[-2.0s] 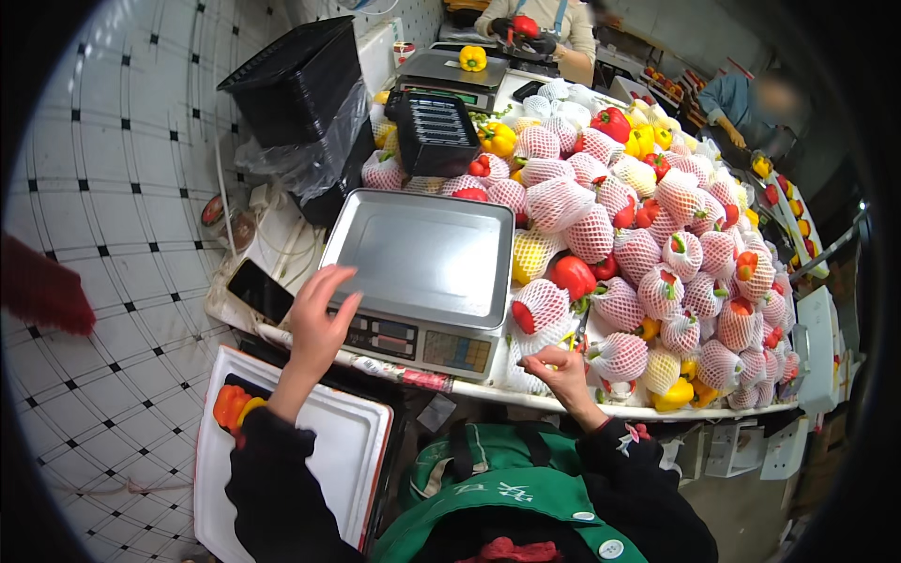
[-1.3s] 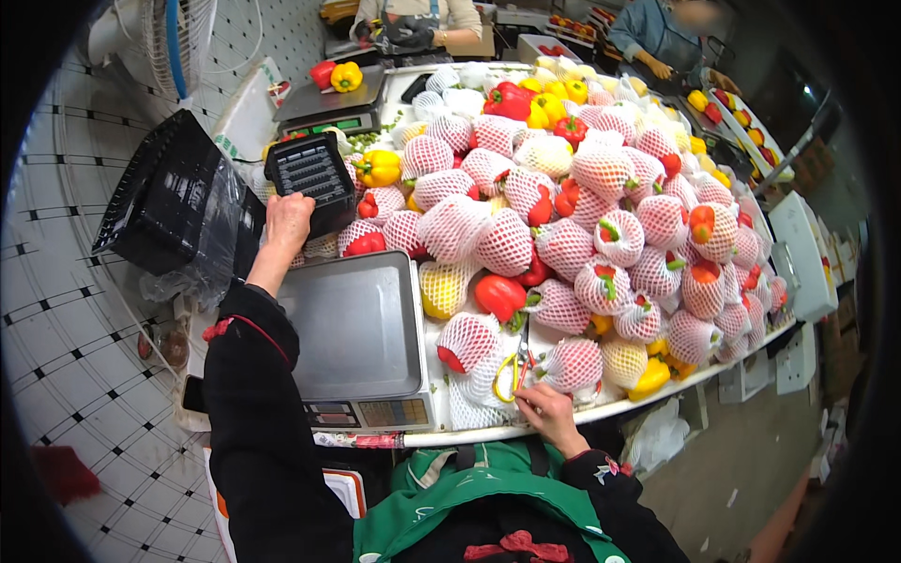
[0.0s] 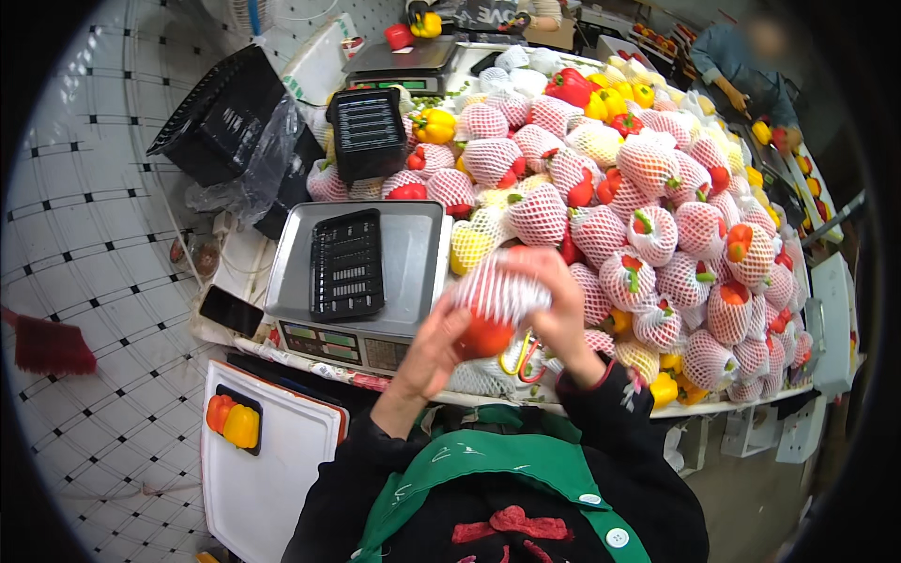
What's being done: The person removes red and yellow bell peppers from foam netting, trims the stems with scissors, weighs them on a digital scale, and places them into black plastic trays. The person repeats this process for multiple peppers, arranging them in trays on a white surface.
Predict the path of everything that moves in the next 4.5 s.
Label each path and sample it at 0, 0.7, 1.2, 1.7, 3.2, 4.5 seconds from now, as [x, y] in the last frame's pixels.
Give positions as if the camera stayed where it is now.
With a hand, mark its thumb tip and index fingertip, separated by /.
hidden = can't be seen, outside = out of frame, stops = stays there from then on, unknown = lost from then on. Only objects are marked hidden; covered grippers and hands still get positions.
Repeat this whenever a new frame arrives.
orange-red bell pepper: [491, 312] [445, 327] [444, 311] [441, 307] [354, 260] [340, 256]
white foam net: [503, 289] [665, 223] [545, 303] [550, 239] [541, 280] [541, 280]
small red and yellow scissors: [527, 352] [527, 352] [516, 352] [554, 364] [516, 370] [246, 274]
left hand: [467, 313]/[474, 283] [414, 335]/[443, 308] [426, 328]/[448, 300] [402, 315]/[449, 297] [343, 236]/[345, 257] [242, 264]/[244, 278]
right hand: [519, 309]/[507, 263] [655, 257]/[690, 215] [508, 356]/[535, 337] [538, 385]/[571, 356] [505, 384]/[526, 378] [548, 346]/[549, 336]

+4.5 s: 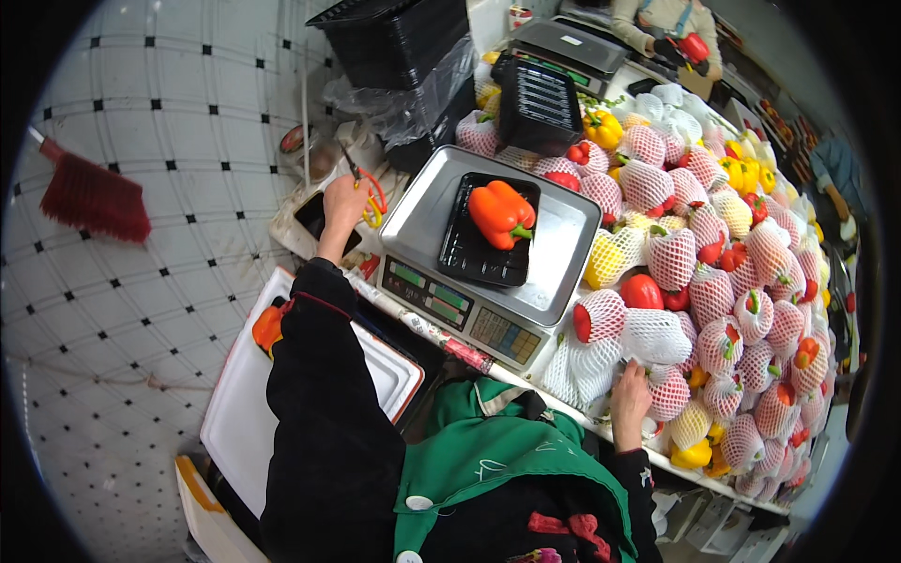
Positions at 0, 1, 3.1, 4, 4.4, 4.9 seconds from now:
large orange and yellow scissors: [622, 369] [645, 387] [653, 399] [683, 387] [697, 384] [707, 384]
yellow bell pepper: [729, 211] [729, 211] [729, 213] [683, 228] [648, 365] [624, 384]
white foam net: [729, 211] [729, 211] [739, 206] [716, 236] [692, 385] [671, 414]
left hand: [366, 179]/[361, 195] [408, 175]/[411, 161] [723, 237]/[735, 200] [660, 190]/[680, 196] [634, 367]/[647, 344] [603, 371]/[619, 352]
right hand: [627, 376]/[630, 367] [671, 390]/[669, 384] [671, 389]/[619, 387] [668, 410]/[691, 367] [663, 403]/[706, 355] [668, 407]/[692, 347]

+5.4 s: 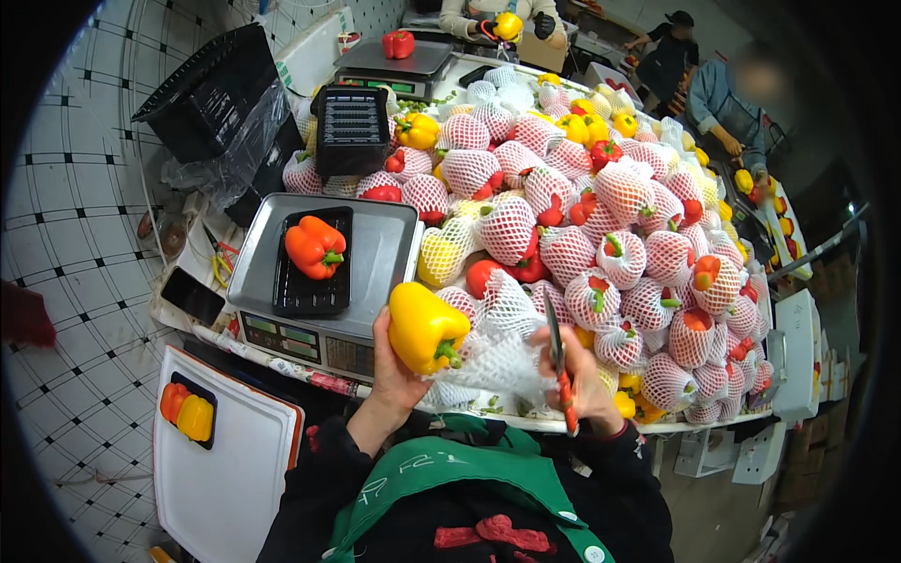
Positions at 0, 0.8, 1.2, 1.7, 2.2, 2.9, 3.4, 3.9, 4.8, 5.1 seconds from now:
black plastic tray: [313, 270] [313, 270] [313, 270] [313, 270] [313, 270] [313, 270] [317, 284] [333, 275] stops
orange-red bell pepper: [315, 248] [315, 248] [315, 248] [315, 248] [315, 248] [321, 234] [341, 282] [359, 244] stops
large orange and yellow scissors: [560, 366] [581, 337] [497, 350] [533, 344] [549, 327] stops
yellow bell pepper: [427, 328] [348, 288] [404, 295] [362, 287] [285, 302] [263, 285] [312, 216] [306, 252] stops
white foam net: [496, 362] [531, 313] [536, 340] [536, 340] hidden hidden hidden hidden hidden hidden
left hand: [383, 308]/[429, 300] [309, 286]/[352, 260] [371, 291]/[407, 278] [340, 281]/[355, 266] [277, 290]/[284, 285] [275, 275]/[280, 271] [304, 221]/[306, 214] [323, 245]/[297, 233] [193, 313]/[196, 303] [317, 358]/[322, 321]
right hand: [544, 390]/[536, 334] [563, 355]/[587, 302] [482, 373]/[499, 318] [527, 355]/[544, 321] [556, 350]/[557, 312] [325, 261]/[322, 207] [332, 297]/[348, 252] [353, 275]/[371, 220] [421, 392]/[416, 382] [381, 479]/[367, 465]

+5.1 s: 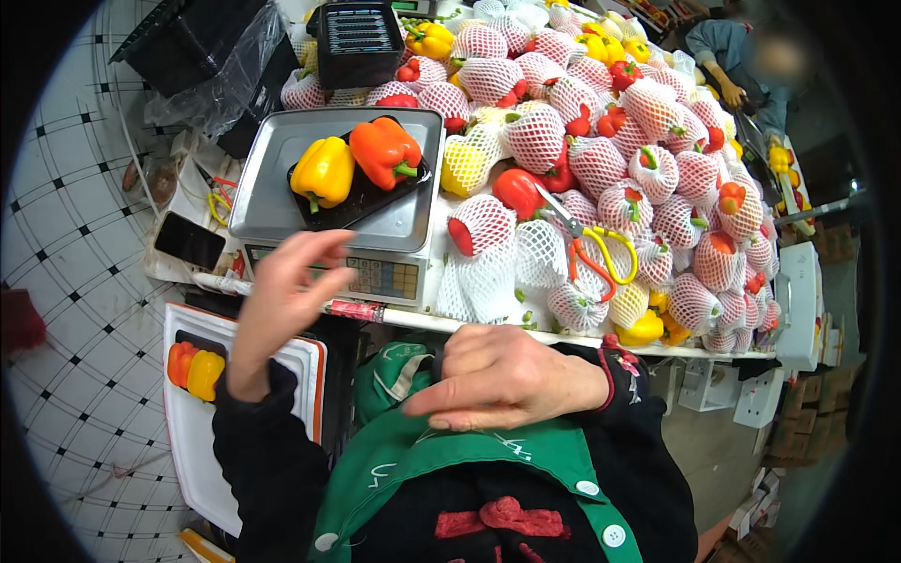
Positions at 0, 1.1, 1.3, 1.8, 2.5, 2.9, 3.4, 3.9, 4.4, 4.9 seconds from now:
large orange and yellow scissors: [591, 249] [591, 249] [591, 249] [591, 249] [576, 249] [572, 255] [607, 194] [592, 208] [566, 260] [605, 273]
bunch of white foam nets: [479, 286] [479, 286] [479, 286] [479, 286] [555, 283] [563, 264] [529, 174] [515, 140] [480, 105] [587, 201]
red bell pepper: [535, 137] [535, 137] [535, 137] [535, 137] [535, 137] [535, 137] [535, 137] [550, 150] [539, 154] [539, 154]
left hand: [346, 279]/[348, 236] [437, 344]/[425, 311] [436, 344]/[424, 310] [464, 325]/[455, 274] [547, 303]/[553, 248] [565, 290]/[552, 254] [521, 186]/[504, 145] [513, 125]/[504, 111] [479, 152]/[474, 126] [496, 164]/[516, 168]
right hand: [441, 415]/[423, 400] [431, 453]/[400, 442] [437, 455]/[411, 440] [557, 408]/[547, 387] [582, 277]/[598, 262] [575, 286]/[564, 270] [594, 208]/[599, 195] [581, 221]/[592, 203] [578, 272]/[595, 258] [610, 290]/[645, 228]

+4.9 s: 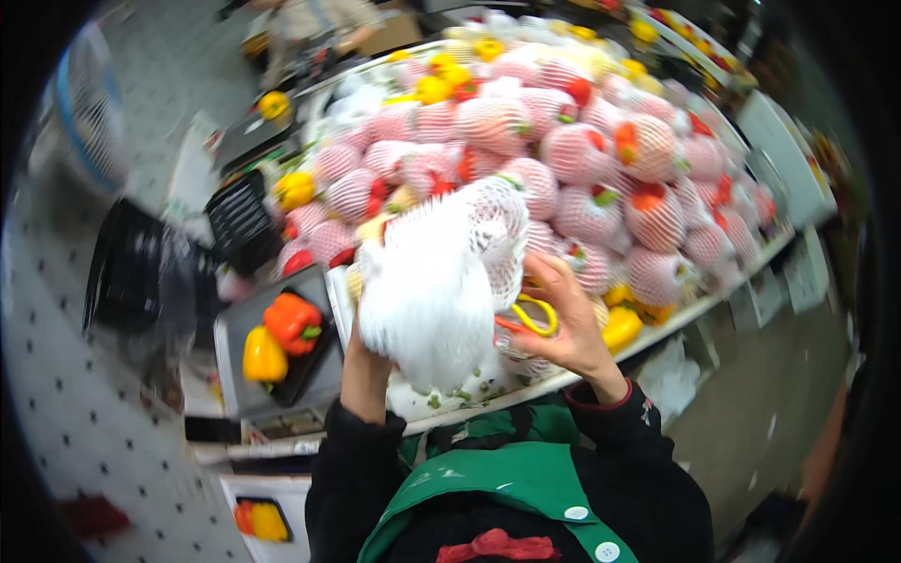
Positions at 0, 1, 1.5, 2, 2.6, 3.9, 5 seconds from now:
large orange and yellow scissors: [527, 317] [509, 319] [509, 319] [509, 319] [514, 306] [519, 359] [499, 313]
bunch of white foam nets: [441, 286] [664, 376] [667, 370] [667, 370] hidden hidden hidden
red bell pepper: [416, 243] [416, 243] [416, 243] [404, 235] [382, 356] [387, 376] [423, 371]
left hand: [379, 280]/[406, 266] [553, 430]/[561, 422] [471, 317]/[452, 286] [428, 244]/[374, 224] [373, 382]/[362, 332] [402, 401]/[367, 343] [351, 362]/[330, 338]
right hand: [512, 349]/[524, 263] [619, 407]/[636, 394] [623, 400]/[631, 387] [603, 358]/[602, 349] [527, 324]/[535, 300] [520, 374]/[532, 358] [431, 363]/[414, 344]

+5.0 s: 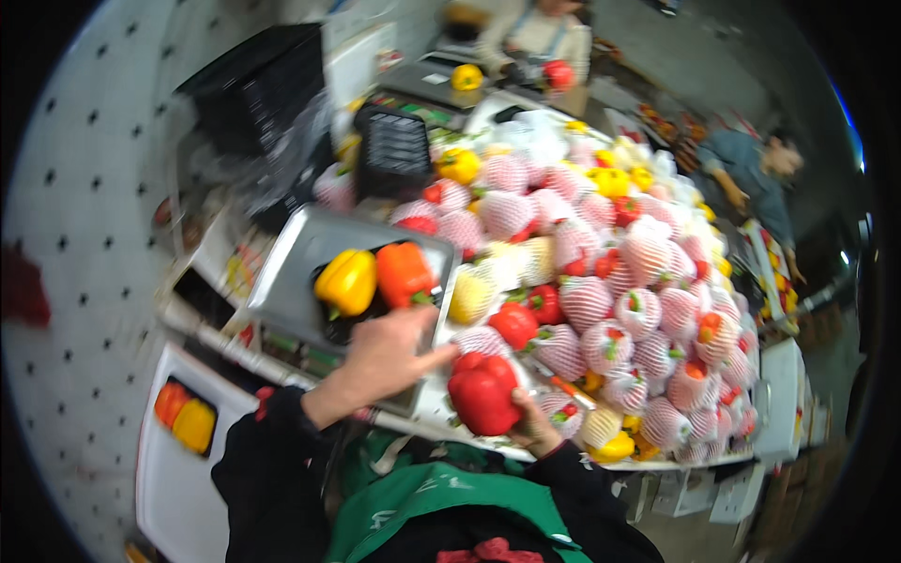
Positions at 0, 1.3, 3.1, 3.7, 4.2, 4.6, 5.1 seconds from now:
orange-red bell pepper: [405, 274] [264, 288] [543, 286] [533, 277] stops
red bell pepper: [484, 393] [411, 256] [397, 274] stops
yellow bell pepper in foam net: [474, 293] [474, 293] [474, 293] [474, 293] [458, 296] [488, 292] [502, 328]
left hand: [451, 351]/[437, 316] [228, 293]/[241, 259] [352, 313]/[324, 264] [352, 310]/[323, 263] [313, 312]/[289, 289] [401, 355]/[400, 331] [499, 359]/[474, 305]
right hand: [512, 392]/[482, 365] [398, 291]/[433, 228] [579, 266]/[550, 264] [505, 308]/[513, 275] [456, 322]/[460, 269] [480, 311]/[500, 260] [524, 331]/[523, 309]

